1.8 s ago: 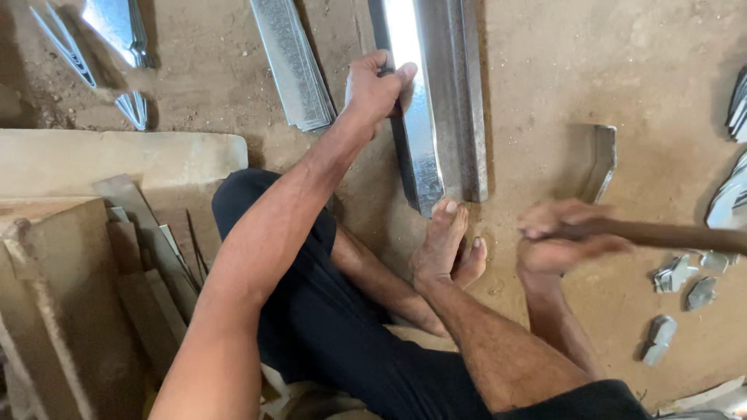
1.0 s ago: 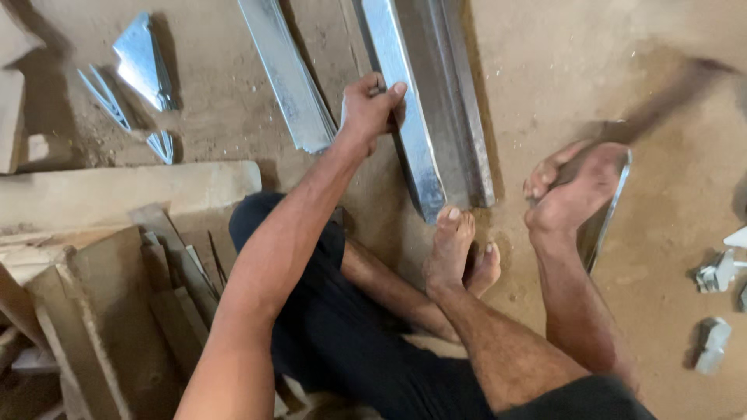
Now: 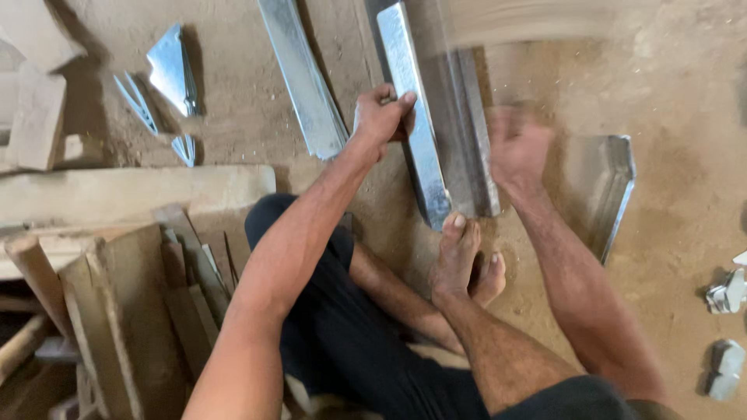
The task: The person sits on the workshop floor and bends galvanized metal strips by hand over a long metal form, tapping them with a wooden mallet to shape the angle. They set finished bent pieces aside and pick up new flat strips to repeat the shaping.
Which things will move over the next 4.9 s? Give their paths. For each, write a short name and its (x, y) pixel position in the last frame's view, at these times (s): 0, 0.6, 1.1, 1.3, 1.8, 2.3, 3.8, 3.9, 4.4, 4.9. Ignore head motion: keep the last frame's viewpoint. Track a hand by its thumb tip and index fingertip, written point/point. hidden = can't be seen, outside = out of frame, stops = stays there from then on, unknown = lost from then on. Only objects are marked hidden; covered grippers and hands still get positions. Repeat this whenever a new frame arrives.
wooden mallet: (514, 26) (479, 9) (542, 19) (542, 87) (611, 117) (670, 221) (539, 174) (539, 174) (539, 174) (529, 138)
bunch of galvanized metal strips: (414, 114) (415, 112) (412, 115) (409, 114) (405, 89) (404, 85) (605, 108) (521, 92) (499, 124) (412, 50)
left hand: (417, 92)/(413, 99) (417, 90)/(409, 102) (420, 124)/(415, 126) (431, 180)/(426, 162) (416, 138)/(411, 125) (417, 137)/(412, 126) (504, 158)/(521, 118) (470, 173)/(467, 113) (456, 149)/(468, 131) (410, 44)/(404, 21)
right hand: (506, 103)/(514, 117) (528, 80)/(520, 91) (522, 93)/(507, 127) (532, 174)/(525, 192) (544, 183)/(533, 200) (607, 214)/(571, 211) (506, 130)/(499, 127) (460, 152)/(473, 122) (466, 130)/(460, 127) (520, 199)/(541, 186)

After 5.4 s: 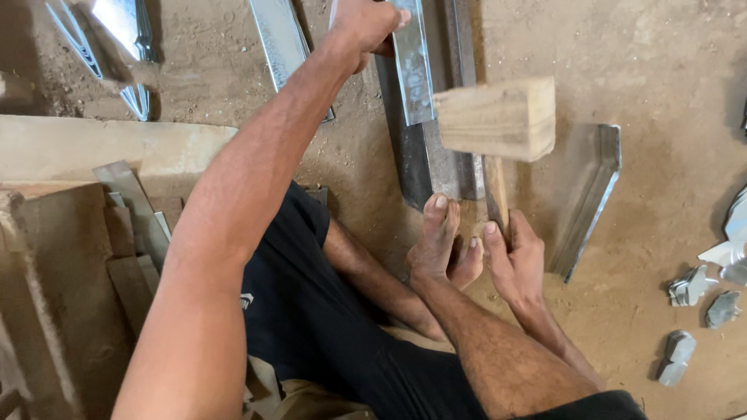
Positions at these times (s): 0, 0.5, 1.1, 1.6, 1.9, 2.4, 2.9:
wooden mallet: (495, 134) (458, 136) (511, 142) outside hidden outside outside
bunch of galvanized metal strips: (410, 35) (414, 41) (419, 92) (419, 73) stops
left hand: (411, 8)/(404, 9) (410, 14)/(402, 22) (422, 113)/(414, 94) (423, 107)/(411, 90) (421, 109)/(413, 92) (424, 107)/(417, 86) (421, 106)/(418, 85)
right hand: (492, 223)/(495, 230) (485, 219)/(498, 221) (496, 213)/(499, 233) (479, 45)/(491, 43) (547, 43)/(535, 48) (499, 71)/(512, 90) (544, 138)/(544, 133)

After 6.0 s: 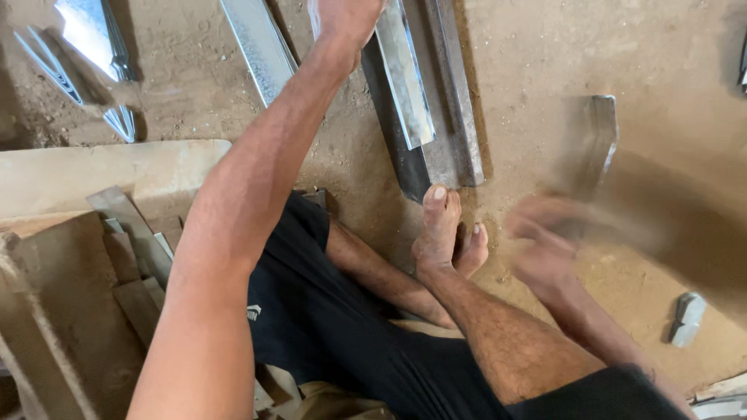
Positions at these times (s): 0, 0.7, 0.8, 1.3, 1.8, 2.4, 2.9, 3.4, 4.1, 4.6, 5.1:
wooden mallet: (665, 233) (530, 167) (530, 167) (530, 167) (530, 167) (539, 42) (462, 34) (611, 94) (722, 131) (695, 85) outside
bunch of galvanized metal strips: hidden (462, 128) (468, 143) (469, 123) (212, 117) (290, 99) stops
right hand: (553, 229)/(549, 222) (421, 142)/(414, 127) (411, 133)/(411, 120) (423, 107)/(418, 99) (502, 186)/(522, 169) (514, 154)/(505, 146) (477, 143)/(464, 136) (520, 163)/(526, 160) (636, 143)/(616, 141) (596, 136)/(550, 147) (544, 114)/(514, 140)

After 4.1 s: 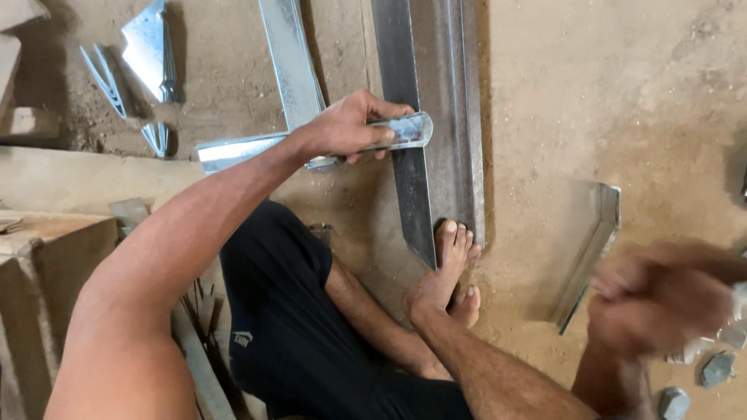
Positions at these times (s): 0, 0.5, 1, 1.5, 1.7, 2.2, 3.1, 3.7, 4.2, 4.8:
wooden mallet: (712, 268) (692, 220) (653, 93) (552, 119) (552, 119) (552, 119) (484, 133) (571, 89) outside (464, 109)
bunch of galvanized metal strips: (315, 142) (318, 143) (316, 143) (325, 190) (350, 222) (362, 132) (353, 131) (362, 123) (371, 121) (337, 129)
left hand: (391, 134)/(413, 107) (390, 135)/(410, 109) (389, 135)/(411, 109) (418, 198)/(440, 187) (439, 226)/(448, 221) (390, 130)/(404, 114) (392, 127)/(406, 111) (392, 120)/(405, 107) (394, 122)/(405, 111) (336, 131)/(348, 125)
right hand: (633, 251)/(615, 245) (597, 239)/(552, 236) (552, 200)/(520, 216) (522, 210)/(533, 193) (477, 222)/(473, 221) (470, 99)/(465, 101) (480, 227)/(492, 221) (532, 232)/(531, 238) (622, 244)/(610, 234) (496, 211)/(492, 231)

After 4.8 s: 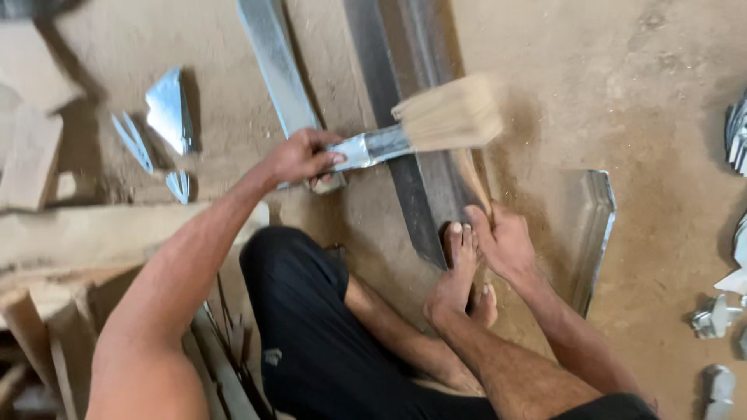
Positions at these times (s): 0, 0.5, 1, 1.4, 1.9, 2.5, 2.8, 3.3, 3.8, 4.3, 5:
wooden mallet: (453, 123) (491, 118) (506, 149) stops
bunch of galvanized metal strips: (341, 156) (345, 154) (547, 234) (598, 246) (618, 226) (607, 226) stops
bunch of flat galvanized metal strips: hidden hidden hidden hidden hidden (283, 86) (289, 81) (284, 84) (285, 87) (286, 86) (368, 115)
left hand: (341, 158)/(350, 152) (339, 153)/(347, 148) (490, 218)/(505, 212) (377, 143)/(379, 138) (378, 135)/(379, 133) (301, 85)/(248, 77) (314, 90)/(263, 82) (298, 91)/(261, 90) (300, 91)/(258, 87) (306, 91)/(261, 92) (384, 120)/(375, 74)
right hand: (498, 209)/(498, 229) (499, 201)/(515, 200) (586, 218)/(588, 207) (594, 212)/(615, 208) (611, 182)/(635, 173) (481, 189)/(499, 172) (497, 193)/(503, 184) (505, 205)/(511, 199) (505, 205)/(510, 198) (504, 202)/(510, 195) (429, 224)/(425, 194)

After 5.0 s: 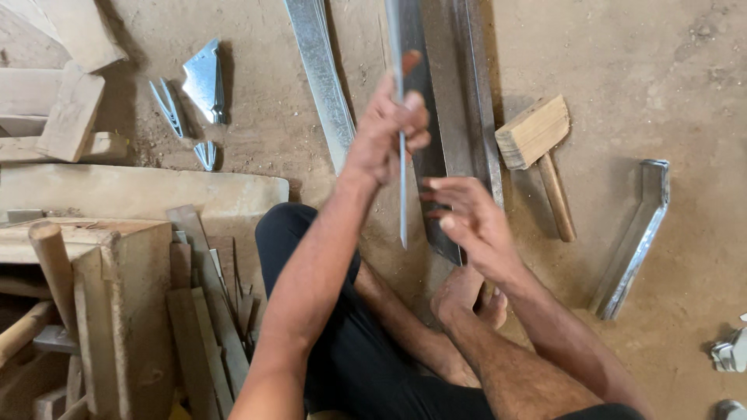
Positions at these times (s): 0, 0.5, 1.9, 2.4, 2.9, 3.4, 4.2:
bunch of flat galvanized metal strips: (398, 99) (445, 153) (447, 180) (443, 179) (441, 179) (444, 173) (551, 271)
left hand: (414, 105)/(409, 58) (460, 173)/(455, 100) (460, 178)/(460, 142) (457, 174)/(459, 141) (456, 173)/(460, 154) (460, 173)/(461, 143) (569, 286)/(610, 278)
right hand: (449, 218)/(448, 187) (434, 248)/(447, 203) (434, 247)/(451, 200) (430, 249)/(445, 202) (431, 253)/(445, 198) (432, 251)/(447, 198) (475, 236)/(480, 210)

